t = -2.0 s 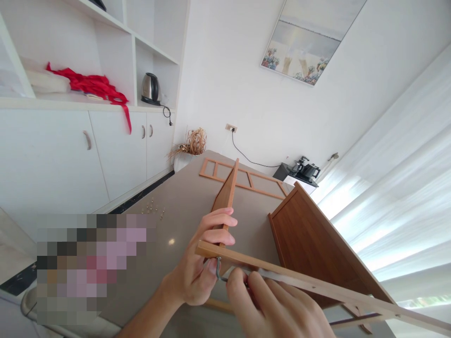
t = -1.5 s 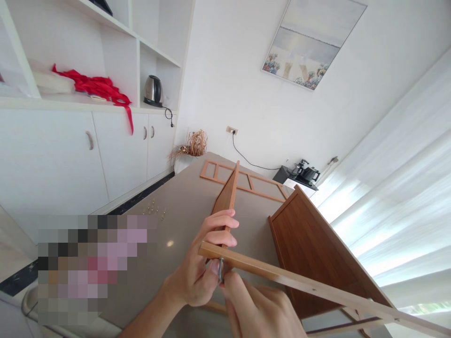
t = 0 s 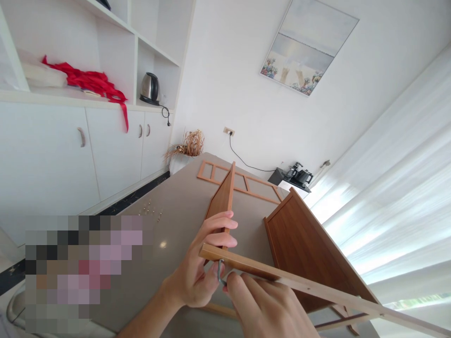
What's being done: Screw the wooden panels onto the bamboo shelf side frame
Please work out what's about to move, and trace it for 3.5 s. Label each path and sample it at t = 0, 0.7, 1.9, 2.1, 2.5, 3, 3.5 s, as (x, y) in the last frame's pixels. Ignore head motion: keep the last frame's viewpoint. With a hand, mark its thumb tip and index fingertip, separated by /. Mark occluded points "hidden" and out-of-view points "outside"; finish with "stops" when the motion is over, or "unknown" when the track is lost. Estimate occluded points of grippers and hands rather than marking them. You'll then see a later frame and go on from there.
small metal hex key: (220, 277) (221, 277) (218, 274) (217, 274) (216, 274) (250, 224) (218, 217)
wooden shelf panel: (223, 204) (228, 204) (228, 202) (230, 203) (233, 204) (240, 232) (233, 221)
small metal screw: (221, 261) (220, 260) (219, 261) (219, 261) (218, 258) (234, 266) hidden
left hand: (221, 267)/(233, 246) (221, 266)/(234, 247) (218, 265)/(232, 247) (219, 264)/(232, 247) (217, 264)/(234, 246) (179, 265)/(189, 242) (185, 302)/(183, 289)
right hand: (242, 291)/(230, 291) (247, 289)/(237, 298) unknown

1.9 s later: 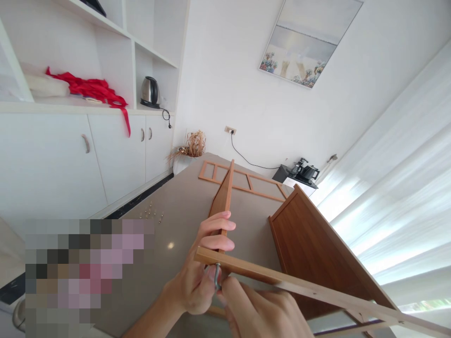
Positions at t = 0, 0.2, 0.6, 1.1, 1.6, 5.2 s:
small metal hex key: (217, 280) (216, 279) (215, 279) (245, 226) (213, 219) (218, 219)
wooden shelf panel: (223, 203) (224, 203) (227, 204) (235, 236) (228, 221) (225, 224)
left hand: (215, 270)/(230, 250) (216, 269)/(231, 250) (214, 270)/(231, 250) (178, 269)/(190, 245) (187, 307)/(185, 293) (186, 298)/(199, 291)

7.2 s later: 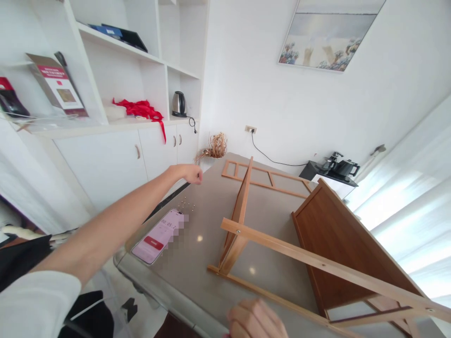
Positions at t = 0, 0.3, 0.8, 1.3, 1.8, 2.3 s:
small metal screw: hidden hidden (198, 176) (213, 265) (219, 282) (220, 282)

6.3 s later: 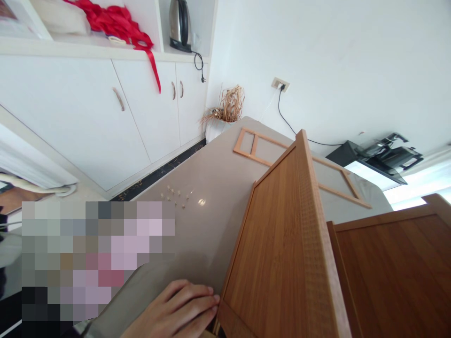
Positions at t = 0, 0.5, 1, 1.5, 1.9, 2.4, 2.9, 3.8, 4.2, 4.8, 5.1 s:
left hand: (204, 324)/(217, 309) (196, 336)/(220, 313) outside outside outside outside outside outside outside stops

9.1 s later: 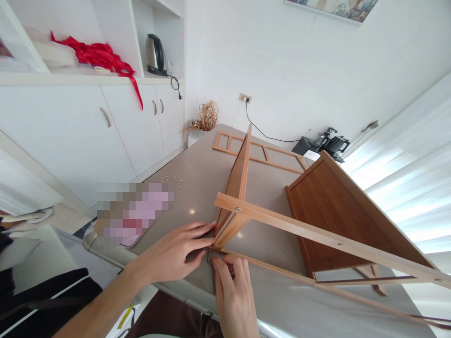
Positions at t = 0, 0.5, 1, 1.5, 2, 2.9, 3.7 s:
right hand: (219, 270)/(212, 263) (220, 268)/(213, 262) (222, 266)/(213, 261) (219, 268)/(211, 262) (222, 268)/(211, 263) (216, 269)/(207, 270) (218, 268)/(209, 265)

